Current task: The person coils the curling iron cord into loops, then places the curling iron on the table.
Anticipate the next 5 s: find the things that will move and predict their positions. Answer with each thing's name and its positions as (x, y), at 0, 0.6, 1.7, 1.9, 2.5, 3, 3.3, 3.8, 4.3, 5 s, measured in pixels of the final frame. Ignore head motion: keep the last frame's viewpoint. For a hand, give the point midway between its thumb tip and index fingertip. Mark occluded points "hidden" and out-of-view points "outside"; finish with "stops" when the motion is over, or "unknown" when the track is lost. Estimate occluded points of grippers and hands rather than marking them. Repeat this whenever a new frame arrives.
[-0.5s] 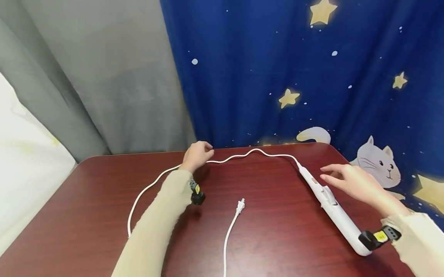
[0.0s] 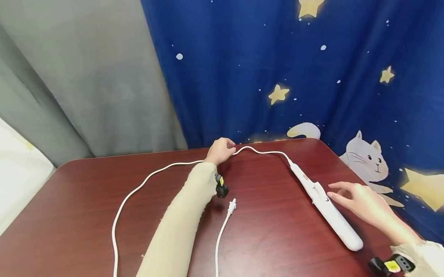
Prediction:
white curling iron with cord: (321, 201) (321, 201) (321, 200) (320, 199) (317, 171) (297, 147) (286, 136) (270, 139) (263, 168) (257, 185)
left hand: (231, 148) (247, 148) (246, 154) (247, 156) (241, 141) (222, 135) (225, 142) (240, 168) (227, 179) (221, 169)
right hand: (324, 193) (322, 203) (317, 205) (317, 204) (317, 175) (298, 151) (282, 139) (269, 142) (261, 170) (255, 186)

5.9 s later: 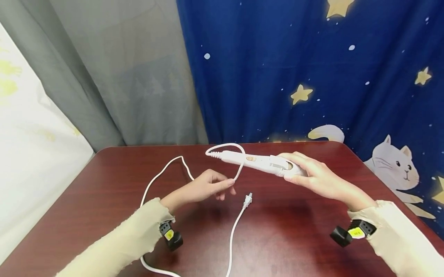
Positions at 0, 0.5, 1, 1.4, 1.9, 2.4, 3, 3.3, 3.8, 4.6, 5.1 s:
white curling iron with cord: (277, 165) (272, 190) (267, 192) (268, 191) (268, 196) (267, 202) (270, 184) (275, 175) (276, 181) (268, 203) (270, 189)
left hand: (230, 189) (228, 186) (228, 173) (232, 174) (231, 179) (226, 182) (231, 179) (230, 188) (225, 194) (224, 186) (230, 183)
right hand: (277, 168) (271, 192) (265, 195) (265, 193) (262, 201) (261, 207) (264, 188) (270, 178) (271, 184) (263, 207) (265, 192)

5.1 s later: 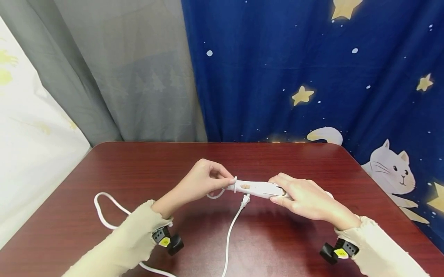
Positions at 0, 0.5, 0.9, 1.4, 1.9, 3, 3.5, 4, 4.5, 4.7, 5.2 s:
white curling iron with cord: (271, 190) (275, 178) (284, 162) (288, 167) (284, 188) (274, 204) (279, 183) (281, 177) (284, 178) (281, 183) (275, 200)
left hand: (230, 183) (236, 179) (226, 176) (219, 181) (218, 175) (234, 176) (236, 190) (223, 188) (228, 190) (230, 190) (222, 180)
right hand: (265, 193) (270, 179) (280, 164) (283, 170) (278, 192) (268, 207) (273, 185) (275, 178) (277, 181) (274, 186) (268, 203)

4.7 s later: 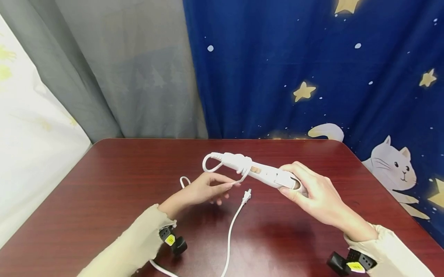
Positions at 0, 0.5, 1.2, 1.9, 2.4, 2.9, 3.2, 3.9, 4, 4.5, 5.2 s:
white curling iron with cord: (283, 179) (277, 196) (272, 199) (280, 177) (301, 154) (293, 167) (280, 191) (267, 217) (267, 218) (271, 194) (287, 169)
left hand: (232, 187) (223, 176) (225, 180) (233, 184) (221, 180) (224, 182) (222, 177) (221, 160) (224, 158) (235, 174) (227, 200)
right hand: (276, 182) (270, 199) (268, 201) (274, 177) (296, 154) (285, 169) (273, 192) (263, 220) (262, 220) (265, 196) (280, 169)

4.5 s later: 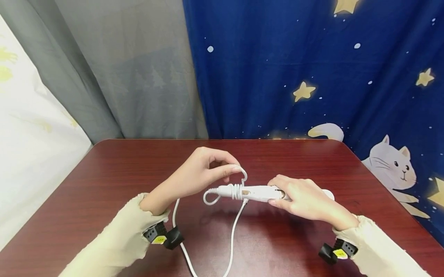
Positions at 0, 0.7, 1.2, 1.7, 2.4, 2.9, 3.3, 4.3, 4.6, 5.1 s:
white curling iron with cord: (271, 194) (286, 168) (294, 163) (296, 170) (272, 216) (269, 224) (273, 201) (285, 155) (296, 148) (300, 149)
left hand: (236, 174) (227, 200) (210, 184) (206, 191) (213, 173) (216, 158) (232, 188) (228, 191) (226, 203) (230, 204)
right hand: (265, 196) (280, 169) (290, 164) (288, 171) (265, 218) (263, 227) (266, 203) (280, 154) (290, 147) (292, 148)

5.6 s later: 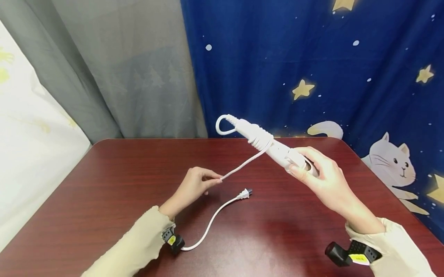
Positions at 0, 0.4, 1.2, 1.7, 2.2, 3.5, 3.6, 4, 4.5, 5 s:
white curling iron with cord: (294, 160) (282, 179) (274, 207) (270, 207) (266, 200) (276, 190) (277, 185) (283, 170) (287, 159) (297, 152)
left hand: (219, 181) (220, 173) (215, 150) (224, 155) (240, 166) (231, 170) (235, 180) (245, 204) (231, 192) (228, 202)
right hand: (287, 160) (273, 180) (266, 211) (264, 210) (260, 204) (268, 192) (270, 187) (275, 170) (282, 159) (290, 151)

